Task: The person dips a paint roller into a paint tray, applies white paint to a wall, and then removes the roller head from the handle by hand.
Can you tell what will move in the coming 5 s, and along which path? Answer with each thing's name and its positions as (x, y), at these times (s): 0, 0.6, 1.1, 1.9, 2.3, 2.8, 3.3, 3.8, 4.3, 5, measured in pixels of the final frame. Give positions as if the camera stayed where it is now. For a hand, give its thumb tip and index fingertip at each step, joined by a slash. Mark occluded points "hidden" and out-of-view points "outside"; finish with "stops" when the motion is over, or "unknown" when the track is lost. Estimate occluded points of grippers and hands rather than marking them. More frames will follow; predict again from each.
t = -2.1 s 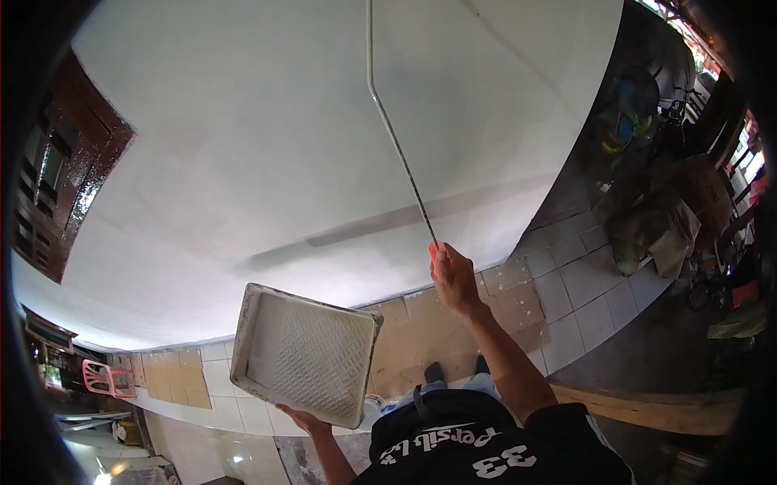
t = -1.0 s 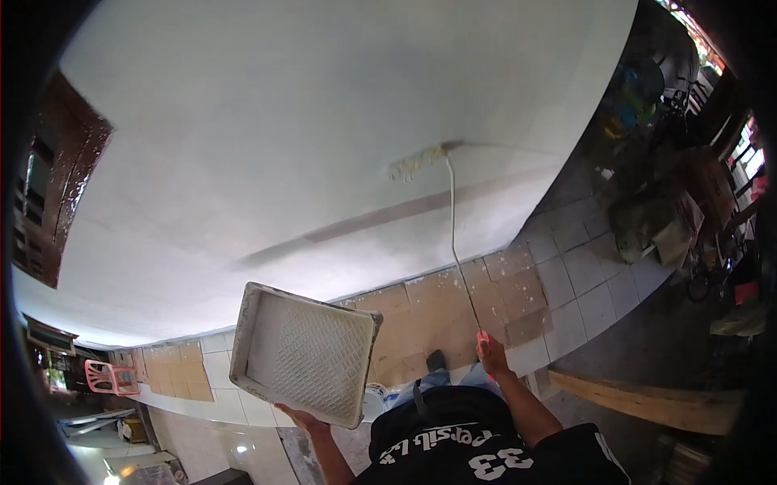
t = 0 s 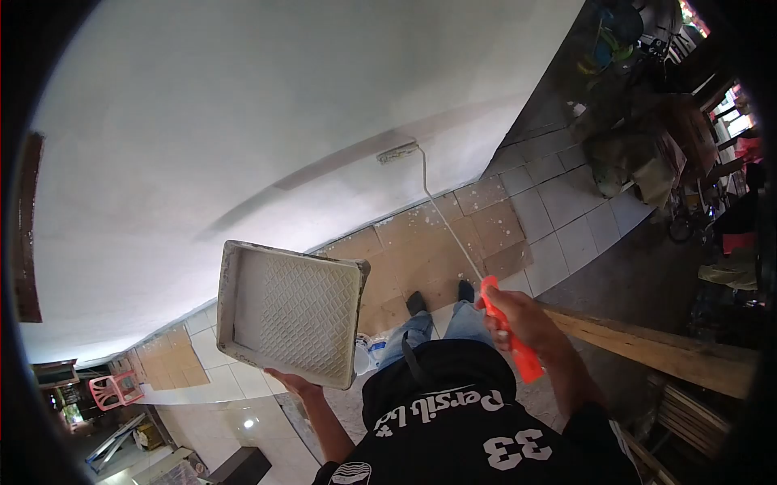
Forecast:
long paint roller with orange handle: (427, 193) (423, 188) (452, 216) (496, 133) (496, 121) (495, 173) (490, 144) (498, 115) (508, 145) (562, 93)
white-coated paint tray: (291, 313) (294, 311) (297, 308) (303, 302) (310, 301) (328, 304) (327, 303) (334, 301) (340, 302) (353, 294)
right hand: (492, 289)/(480, 311) (500, 330)/(491, 343) (495, 302)/(488, 319) (618, 317)/(599, 343) (557, 279)/(540, 295) (550, 274)/(539, 288) (537, 252)/(521, 253) (550, 243)/(530, 240) (554, 252)/(538, 262) (557, 242)/(528, 244)

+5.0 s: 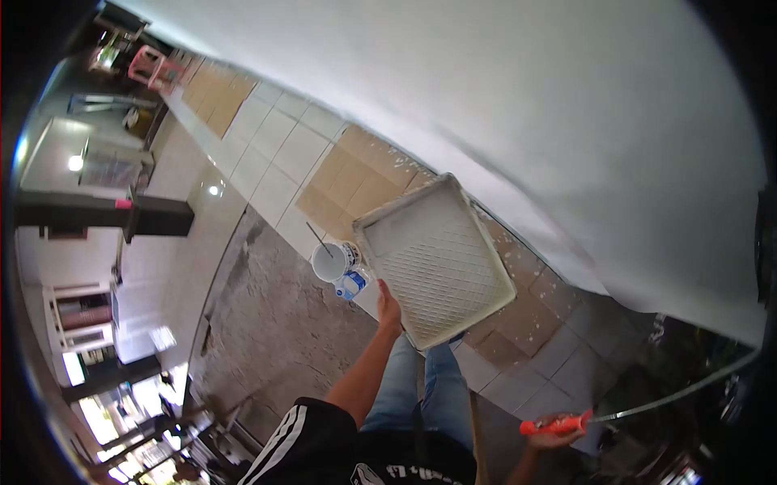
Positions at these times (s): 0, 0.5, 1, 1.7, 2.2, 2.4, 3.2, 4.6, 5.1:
long paint roller with orange handle: (704, 384) (582, 328) (563, 323) (533, 387) (545, 424) (535, 448) (567, 376) (595, 366) (679, 359)
white-coated paint tray: (433, 261) (410, 233) (405, 226) (410, 234) stops
left hand: (379, 281)/(394, 278) (377, 247)/(383, 251) (379, 241)/(385, 245) (524, 353)/(525, 349) (580, 466)/(581, 454) (564, 482)/(568, 475) unknown
right hand: (584, 437)/(573, 413) (550, 342)/(541, 327) (543, 337)/(535, 320) (475, 480)/(470, 476) (447, 483)/(451, 482) outside outside (481, 477)/(473, 472) (569, 447)/(565, 432)

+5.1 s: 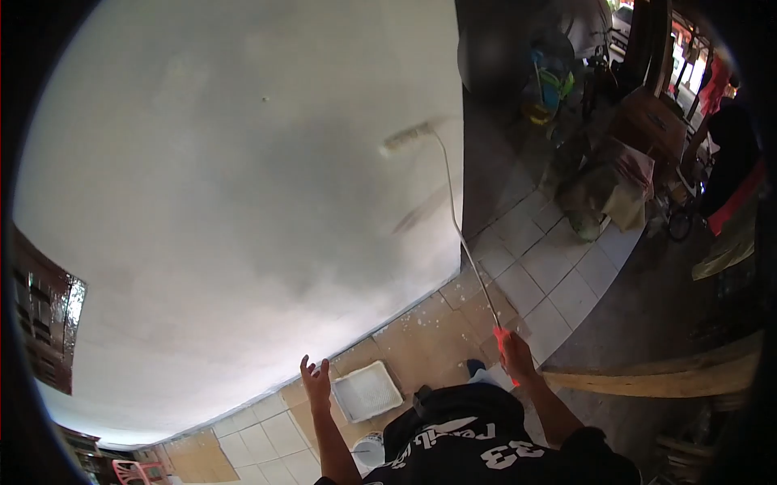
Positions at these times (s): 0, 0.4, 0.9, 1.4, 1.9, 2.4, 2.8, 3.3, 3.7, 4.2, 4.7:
long paint roller with orange handle: (455, 222) (453, 102) (464, 182) (461, 199) (431, 71) (454, 191) (438, 105) (435, 23) (454, 189) (435, 111) (413, 29)
left hand: (325, 362)/(305, 357) (280, 328)/(267, 329) (341, 363)/(338, 364) (347, 356)/(343, 356) (362, 348)/(359, 348) (363, 384)/(359, 384) (367, 370)/(362, 368) (372, 378)/(367, 376) (375, 408)/(372, 410) (374, 390)/(370, 391) (379, 406)/(378, 408)
right hand: (504, 337)/(496, 336) (515, 263)/(498, 269) (514, 290)/(503, 286) (513, 296)/(503, 294) (510, 220)/(496, 215) (516, 298)/(505, 298) (508, 236)/(496, 230) (518, 190)/(499, 187) (503, 290)/(492, 288) (492, 240)/(481, 230) (485, 195)/(469, 201)

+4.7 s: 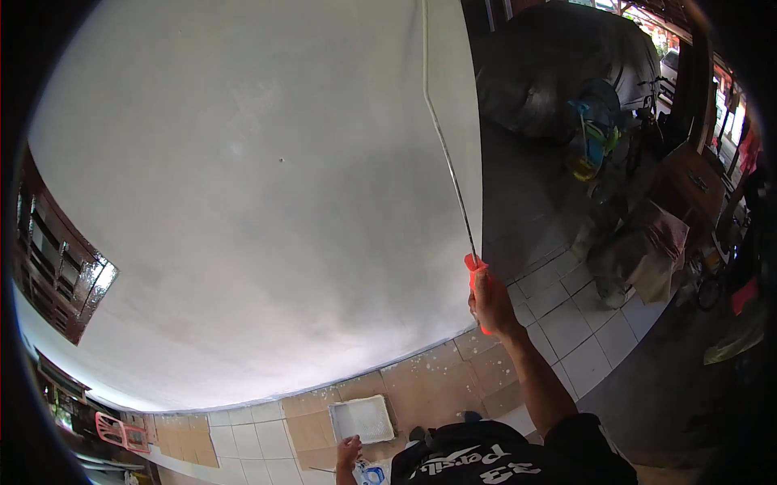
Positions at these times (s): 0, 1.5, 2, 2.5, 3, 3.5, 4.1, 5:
long paint roller with orange handle: (426, 95) (451, 195) (450, 155) (424, 38) (435, 179) (436, 242) (466, 204) (469, 244)
left hand: (358, 437)/(357, 439) (361, 447)/(362, 446) (361, 457)/(361, 454) (360, 453)/(358, 447) (365, 457)/(363, 453) (369, 467)/(370, 463) (359, 441)/(359, 441) (363, 449)/(365, 451)
right hand: (476, 274)/(464, 275) (486, 344)/(507, 311) (479, 291)/(498, 263) (479, 215)/(491, 194) (480, 307)/(490, 289) (474, 352)/(486, 333) (511, 366)/(491, 375) (496, 379)/(485, 395)

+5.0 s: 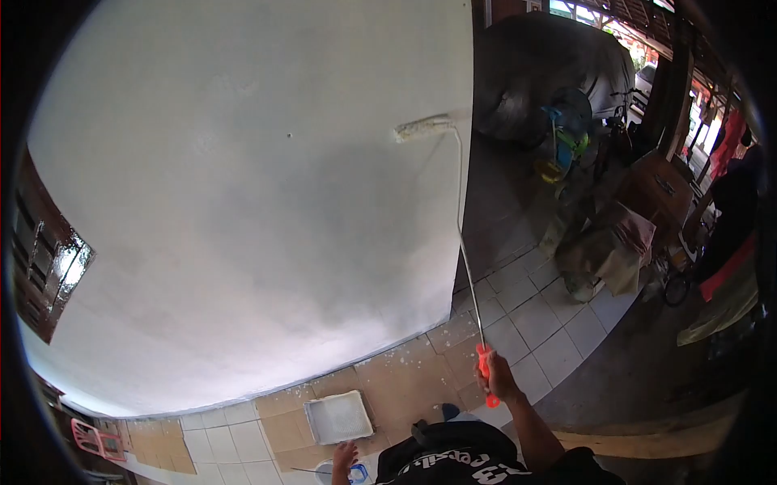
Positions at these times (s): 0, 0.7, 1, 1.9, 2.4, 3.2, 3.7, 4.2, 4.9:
long paint roller with orange handle: (459, 228) (455, 269) (465, 187) (463, 205) (463, 267) (460, 273) (444, 159) (445, 250) (458, 295)
left hand: (352, 442)/(354, 444) (505, 343)/(509, 324) (537, 279)/(538, 256) (539, 278)/(525, 274) (533, 318)/(519, 319) (522, 327)/(510, 326) (524, 245)/(505, 241) (507, 301)/(495, 301) (514, 335)/(503, 336)
right hand: (490, 355)/(480, 372) (487, 373)/(489, 377) (518, 313)/(509, 335) (521, 317)/(515, 341) (514, 364)/(512, 379) (505, 367)/(504, 384) (500, 293)/(494, 312) (492, 338)/(485, 351) (500, 372)/(498, 384)

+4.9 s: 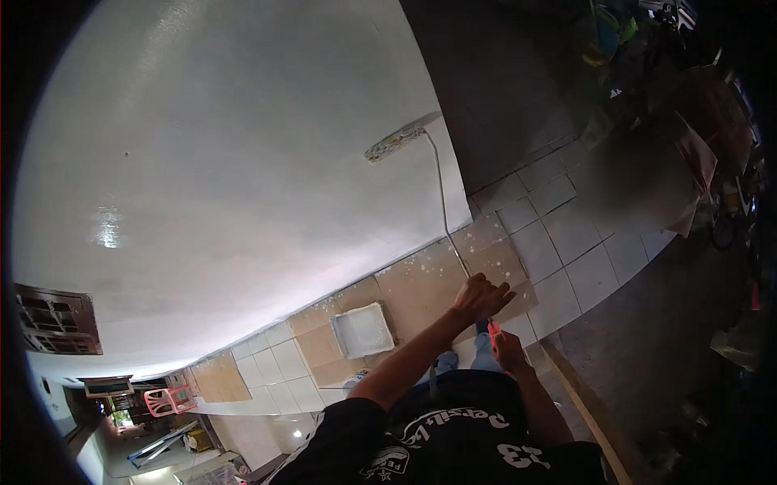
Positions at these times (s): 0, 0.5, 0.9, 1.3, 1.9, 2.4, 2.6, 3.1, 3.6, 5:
long paint roller with orange handle: (447, 232) (364, 11) (439, 165) outside outside (411, 201) (256, 75) (445, 245) (347, 157) (424, 259)
left hand: (513, 300)/(500, 298) (541, 188)/(511, 180) (539, 274)/(518, 266) (568, 180)/(535, 159) (594, 120)/(551, 97) (513, 280)/(494, 273) (481, 189)/(458, 181) (510, 308)/(500, 304) (496, 247)/(478, 248) (479, 318)/(468, 316)
right hand: (492, 341)/(492, 346) (485, 261)/(476, 281) (510, 317)/(505, 329) (505, 248)/(484, 262) (531, 222)/(514, 276) (490, 323)/(485, 314) (449, 276)/(454, 271) (493, 353)/(493, 355) (470, 311)/(471, 308) (465, 355)/(464, 357)

